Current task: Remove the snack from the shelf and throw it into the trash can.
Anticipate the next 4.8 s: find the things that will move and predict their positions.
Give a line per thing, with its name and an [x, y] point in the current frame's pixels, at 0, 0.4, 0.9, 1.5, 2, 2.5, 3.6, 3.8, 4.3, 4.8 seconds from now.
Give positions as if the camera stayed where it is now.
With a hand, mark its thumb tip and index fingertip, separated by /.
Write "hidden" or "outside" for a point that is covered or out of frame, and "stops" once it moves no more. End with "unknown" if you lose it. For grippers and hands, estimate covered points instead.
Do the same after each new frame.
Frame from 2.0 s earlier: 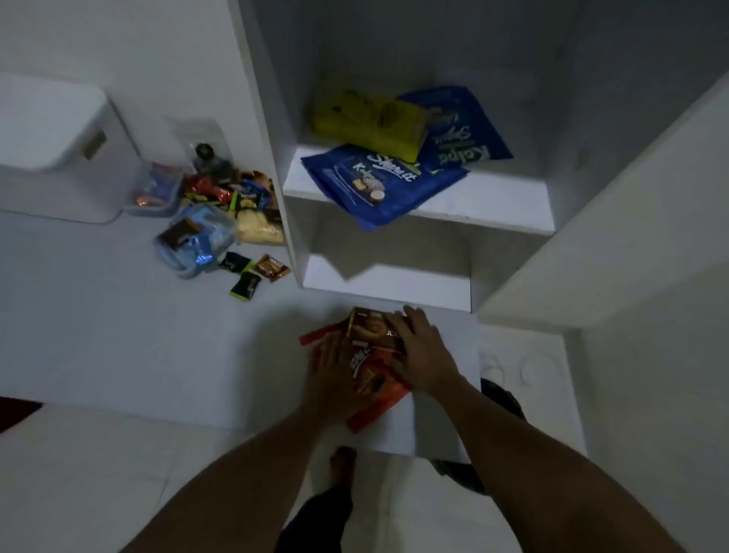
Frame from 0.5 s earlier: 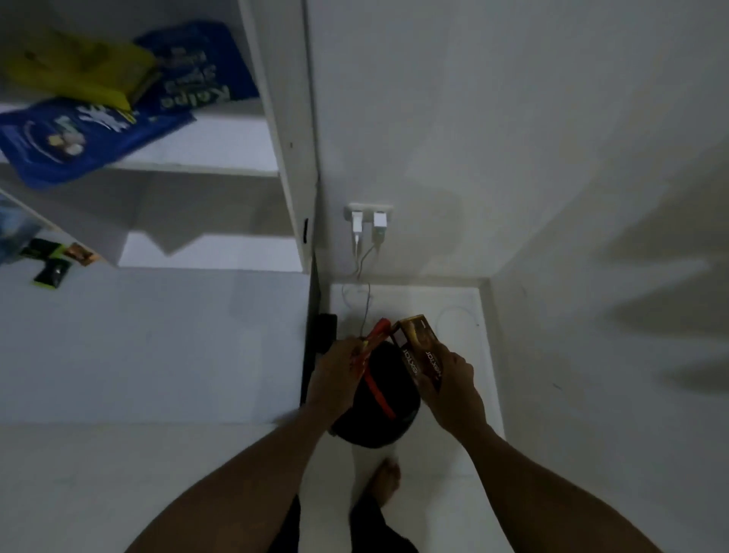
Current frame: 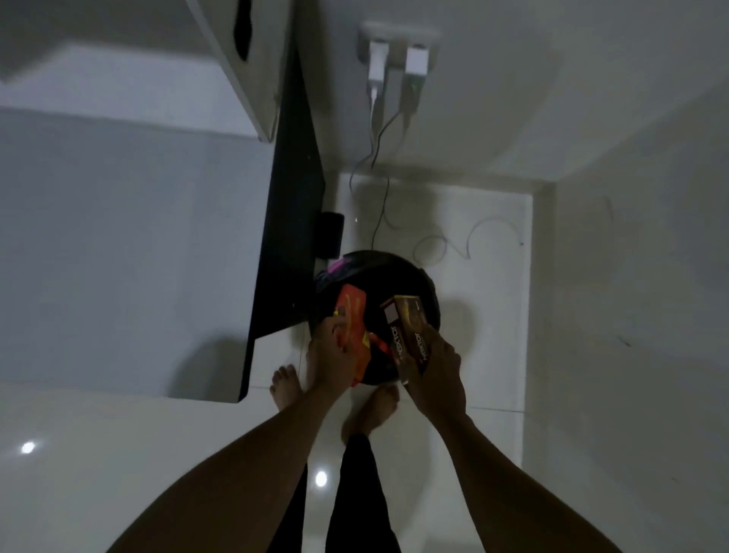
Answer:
red snack wrapper: [353, 328] [353, 332] [361, 303] stops
brown chocolate snack box: [407, 328] [385, 324] hidden hidden hidden hidden hidden hidden hidden hidden
yellow snack packet: hidden hidden hidden hidden hidden outside hidden hidden hidden [251, 311]
blue Kalpa snack bags: hidden hidden hidden hidden hidden outside hidden hidden hidden [406, 305]
left hand: [357, 340]/[347, 323] [371, 348]/[348, 308] [357, 340]/[345, 296] unknown
right hand: [405, 356]/[424, 326] [385, 331]/[403, 328] [402, 323]/[418, 304] unknown

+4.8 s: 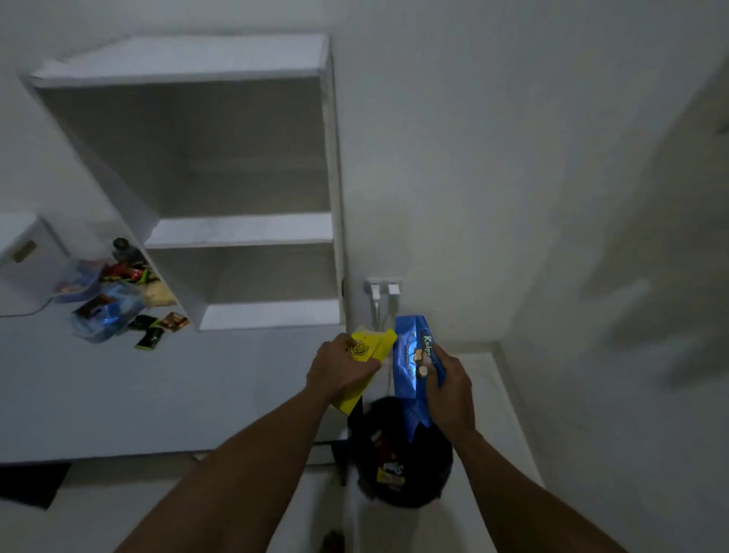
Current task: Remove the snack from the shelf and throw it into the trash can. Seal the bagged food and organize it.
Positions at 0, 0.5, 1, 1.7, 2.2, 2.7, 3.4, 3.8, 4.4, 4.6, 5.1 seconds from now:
yellow snack packet: [364, 359] [405, 437] [400, 461] [384, 467] [384, 467] hidden hidden hidden hidden hidden hidden
blue Kalpa snack bags: [415, 371] [431, 449] [421, 459] [402, 458] [402, 458] hidden hidden hidden hidden hidden hidden
clear zip bag of yellow snack sticks: [158, 293] [158, 293] [158, 293] [158, 293] [158, 293] [158, 293] [158, 293] [158, 293] [167, 286] [159, 277] [111, 250]
left hand: [380, 359]/[359, 345] [412, 404]/[405, 418] [403, 419]/[393, 435] [406, 381]/[394, 390] [291, 340]/[268, 340] [24, 366]/[7, 368] [35, 336]/[26, 340] [87, 289]/[89, 297] [147, 284]/[157, 278] [143, 277]/[152, 271] [98, 218]/[109, 215]
right hand: [429, 365]/[431, 347] [444, 430]/[439, 416] [427, 426]/[426, 417] [438, 386]/[436, 380] [369, 324]/[362, 309] [123, 313]/[122, 298] [87, 326]/[91, 319] [136, 290]/[139, 290] [178, 282]/[189, 283] [165, 268]/[174, 261] [118, 224]/[130, 214]

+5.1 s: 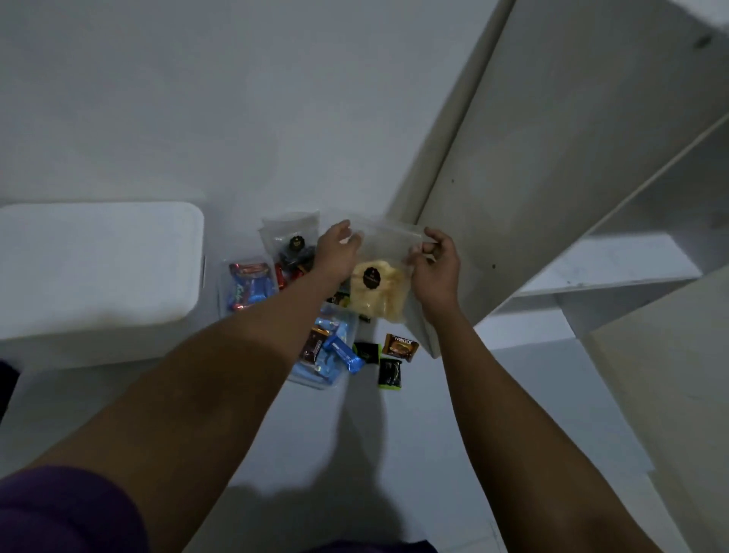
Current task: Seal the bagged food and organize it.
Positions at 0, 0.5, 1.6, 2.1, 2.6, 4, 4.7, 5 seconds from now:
clear zip bag of yellow snack sticks: [379, 279] [357, 295] [279, 298] [249, 264] [248, 254] [230, 255] [244, 314] [219, 326]
left hand: [360, 233]/[349, 223] [334, 225]/[336, 229] [259, 186]/[269, 195] [251, 167]/[260, 171] [248, 149]/[248, 163] [157, 135]/[186, 154] [223, 241]/[225, 237] [228, 287]/[229, 276]
right hand: [417, 250]/[425, 234] [413, 250]/[427, 223] [285, 191]/[299, 209] [274, 164]/[287, 186] [266, 159]/[274, 173] [276, 130]/[266, 172] [239, 244]/[226, 257] [250, 252]/[238, 264]

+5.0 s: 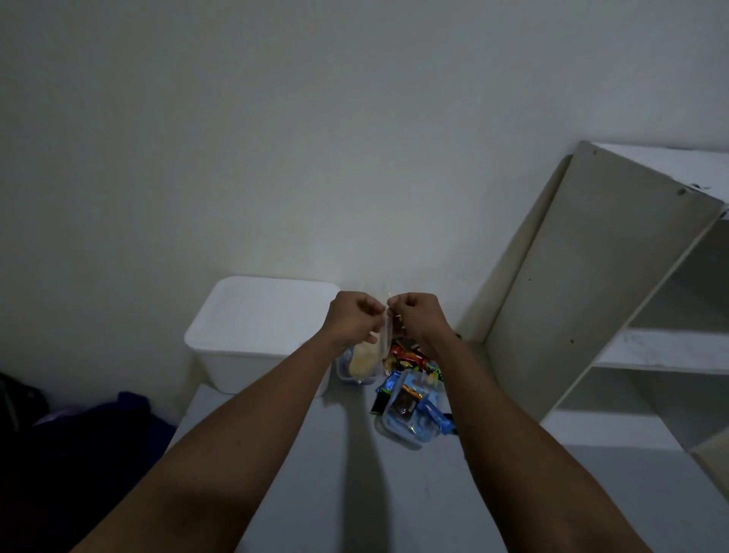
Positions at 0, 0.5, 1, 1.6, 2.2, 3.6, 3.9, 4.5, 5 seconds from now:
clear zip bag of yellow snack sticks: [369, 348] [383, 350] [361, 361] [368, 418] [358, 479] stops
clear zip bag of dark snacks: hidden hidden hidden [392, 321] [392, 321] [407, 297] [408, 276] [394, 273] [382, 254]
left hand: [379, 322]/[383, 313] [375, 323]/[377, 310] [372, 350]/[372, 315] [364, 377]/[367, 378] [356, 478]/[327, 443] [387, 289]/[386, 288] [397, 245]/[400, 247] [392, 210]/[395, 214] [381, 176]/[385, 184]
right hand: [394, 302]/[387, 308] [385, 318]/[385, 312] [384, 335]/[386, 324] [404, 367]/[387, 365] [380, 457]/[380, 442] [425, 288]/[428, 291] [438, 253]/[442, 255] [403, 212]/[406, 220] [390, 180]/[399, 195]

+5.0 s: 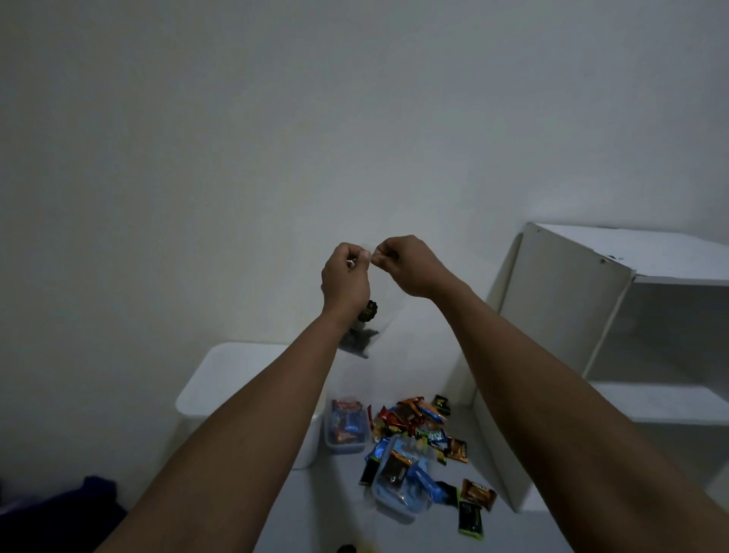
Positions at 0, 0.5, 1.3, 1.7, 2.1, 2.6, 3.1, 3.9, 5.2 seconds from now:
clear zip bag of dark snacks: [366, 314] [371, 321] [382, 356] [379, 362] [379, 361] [403, 398] outside stops
clear zip bag of orange snacks: [426, 406] [426, 406] [426, 406] [426, 406] [426, 406] [426, 406] [426, 406] [426, 406] [451, 396]
left hand: [363, 251]/[367, 258] [358, 263]/[362, 269] [377, 310]/[378, 315] [385, 333]/[383, 325] [377, 355]/[382, 331] [398, 399]/[396, 376] [426, 526]/[423, 525] [442, 492]/[437, 496] [446, 395]/[447, 387]
right hand: [371, 254]/[378, 266] [399, 279]/[413, 299] [387, 306]/[386, 323] [390, 317]/[388, 328] [390, 334]/[385, 335] [417, 390]/[401, 377] [451, 493]/[450, 508] [465, 479]/[458, 473] [467, 378]/[463, 372]

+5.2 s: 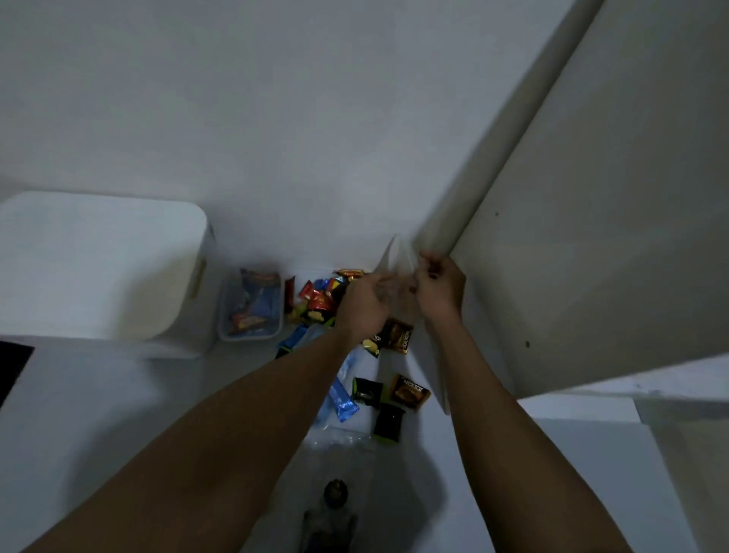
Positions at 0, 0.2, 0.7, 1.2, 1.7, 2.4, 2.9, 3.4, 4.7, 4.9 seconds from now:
clear zip bag of orange snacks: [398, 285] [398, 281] [291, 322] [161, 341] [130, 336] [109, 344] [73, 318] [43, 330] [341, 484] [391, 513]
left hand: [385, 292]/[392, 275] [378, 274]/[371, 254] [282, 240]/[290, 249] [135, 231]/[166, 238] [102, 204]/[131, 216] [86, 241]/[108, 239] [4, 197]/[20, 203] [4, 199]/[21, 223] [319, 425]/[330, 426] [378, 475]/[358, 446]
right hand: [422, 267]/[419, 257] [428, 254]/[426, 236] [325, 250]/[332, 238] [166, 241]/[187, 253] [128, 224]/[158, 264] [102, 210]/[160, 254] [117, 194]/[141, 209] [94, 243]/[109, 235] [338, 496]/[350, 480] [401, 516]/[414, 494]

